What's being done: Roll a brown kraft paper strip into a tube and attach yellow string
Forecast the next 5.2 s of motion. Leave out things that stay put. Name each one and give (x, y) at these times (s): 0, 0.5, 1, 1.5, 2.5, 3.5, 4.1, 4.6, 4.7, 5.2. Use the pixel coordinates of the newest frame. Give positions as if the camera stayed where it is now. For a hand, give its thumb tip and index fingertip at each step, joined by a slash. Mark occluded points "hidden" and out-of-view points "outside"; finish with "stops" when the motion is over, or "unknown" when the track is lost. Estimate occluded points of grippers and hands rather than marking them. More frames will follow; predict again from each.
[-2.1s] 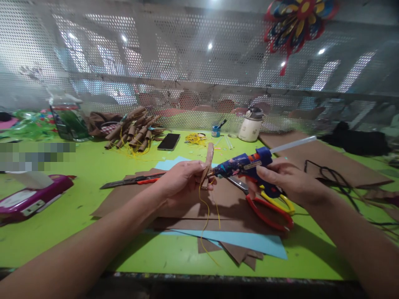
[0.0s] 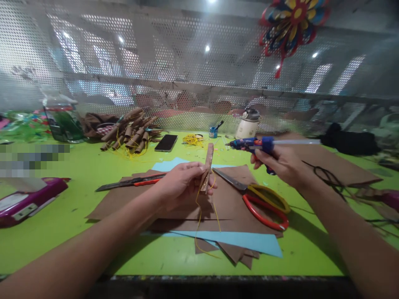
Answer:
blue hot glue gun: (257, 145) (255, 166) (258, 168) stops
brown paper tube with yellow string: (207, 167) (206, 164) (207, 161) (206, 169) (204, 169) (208, 173) (205, 172) (206, 176) (206, 176) (203, 167)
left hand: (209, 169)/(210, 177) (211, 168)/(209, 172) (213, 167)/(215, 168) (210, 169)/(207, 173) (209, 172)/(208, 174) (213, 176)/(212, 177) (209, 171)/(210, 174) (210, 175)/(212, 176) (208, 175)/(210, 175) (204, 167)/(212, 166)
right hand: (256, 155)/(254, 162) (256, 160)/(252, 157) (206, 181)/(216, 186) (212, 184)/(213, 187) (214, 193)/(203, 183) (212, 209)/(201, 191) (221, 200)/(212, 177) (216, 213)/(198, 201) (215, 221)/(198, 212) (228, 185)/(220, 173)

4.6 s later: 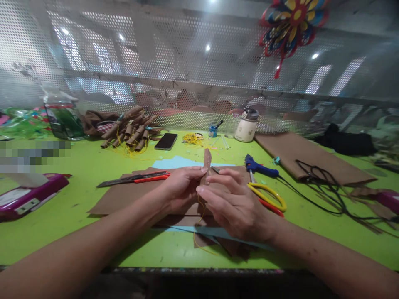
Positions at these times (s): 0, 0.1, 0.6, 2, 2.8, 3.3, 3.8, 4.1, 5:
brown paper tube with yellow string: (206, 173) (206, 173) (202, 165) (217, 182) (216, 182) (215, 182) (212, 176) (206, 173) (208, 170)
left hand: (209, 173)/(211, 174) (207, 172)/(210, 173) (203, 164)/(211, 164) (219, 179)/(218, 188) (219, 181)/(218, 187) (219, 180)/(217, 186) (216, 176)/(214, 178) (213, 169)/(208, 173) (211, 168)/(207, 173)
right hand: (214, 208)/(197, 196) (213, 216)/(197, 207) (227, 182)/(219, 170) (224, 171)/(228, 180) (227, 167)/(230, 175) (230, 166)/(232, 177) (220, 180)/(225, 190) (213, 196)/(218, 202) (212, 193)/(219, 201)

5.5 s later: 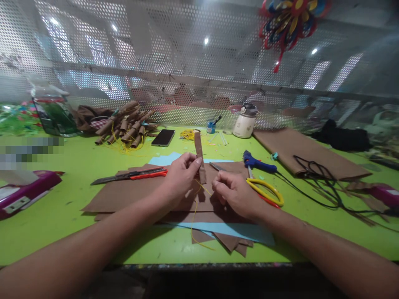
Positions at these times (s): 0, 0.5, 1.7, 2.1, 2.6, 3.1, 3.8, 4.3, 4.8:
brown paper tube with yellow string: (201, 159) (201, 161) (199, 161) (202, 163) (202, 164) (210, 172) (214, 179) stops
left hand: (205, 161)/(201, 165) (207, 161)/(201, 165) (204, 161)/(201, 166) (207, 162)/(203, 168) (207, 163)/(203, 168) (214, 171)/(211, 172) (218, 175)/(219, 179) stops
right hand: (214, 184)/(219, 192) (214, 183)/(218, 189) (210, 180)/(217, 187) (215, 175)/(220, 186) (221, 166)/(222, 171) (233, 153)/(238, 166) (221, 168)/(223, 170) (222, 169)/(226, 175) (223, 163)/(224, 169)

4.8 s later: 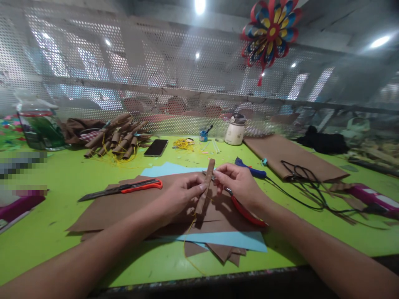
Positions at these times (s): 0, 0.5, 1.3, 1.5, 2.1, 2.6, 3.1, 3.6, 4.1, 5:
brown paper tube with yellow string: (205, 188) (205, 189) (185, 169) (186, 167) (187, 167) (188, 172) (190, 173) (190, 171) (191, 174) (191, 176)
left hand: (208, 186)/(209, 191) (207, 189)/(205, 195) (190, 166)/(186, 170) (190, 166)/(188, 170) (191, 168)/(188, 172) (194, 173)/(189, 178) stops
right hand: (214, 173)/(216, 179) (211, 178)/(216, 183) (212, 199)/(212, 203) (211, 199)/(210, 203) (204, 198)/(204, 201) (326, 290)/outside unknown

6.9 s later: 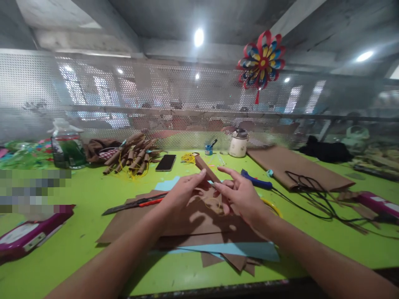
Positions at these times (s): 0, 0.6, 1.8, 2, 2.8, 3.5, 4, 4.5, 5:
brown paper tube with yellow string: (209, 173) (172, 162) (189, 181) (194, 182) (205, 187) (206, 188) (209, 183) (211, 185) (212, 190)
left hand: (206, 172)/(212, 184) (169, 158)/(175, 159) (192, 176)/(195, 179) (197, 178)/(202, 182) (208, 182)/(212, 190) (209, 183)/(211, 194) (215, 186)/(215, 193) (213, 190)/(217, 195) (215, 193)/(221, 192)
right hand: (216, 184)/(218, 168) outside/(196, 287) (220, 150)/(220, 153) (223, 155)/(224, 156) (216, 168)/(217, 176) (215, 176)/(216, 176) (211, 185)/(212, 184) (214, 187)/(214, 185) (215, 186)/(217, 184)

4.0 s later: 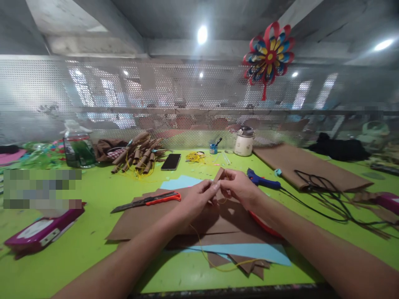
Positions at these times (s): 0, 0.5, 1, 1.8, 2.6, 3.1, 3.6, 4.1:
brown paper tube with yellow string: (214, 183) (216, 184) (218, 190) (214, 189) (207, 204) (205, 184) (205, 181) (207, 180)
left hand: (220, 186)/(221, 193) (219, 189)/(222, 195) (221, 193)/(227, 192) (218, 188)/(222, 187) (217, 197)/(221, 196) (209, 184)/(213, 184) (208, 181)/(213, 181) (209, 180)/(215, 181)
right hand: (216, 184)/(217, 183) (219, 186)/(219, 184) (221, 185)/(222, 183) (219, 180)/(220, 179) (207, 203)/(202, 204) (192, 263)/(189, 266) outside (229, 172)/(225, 163)

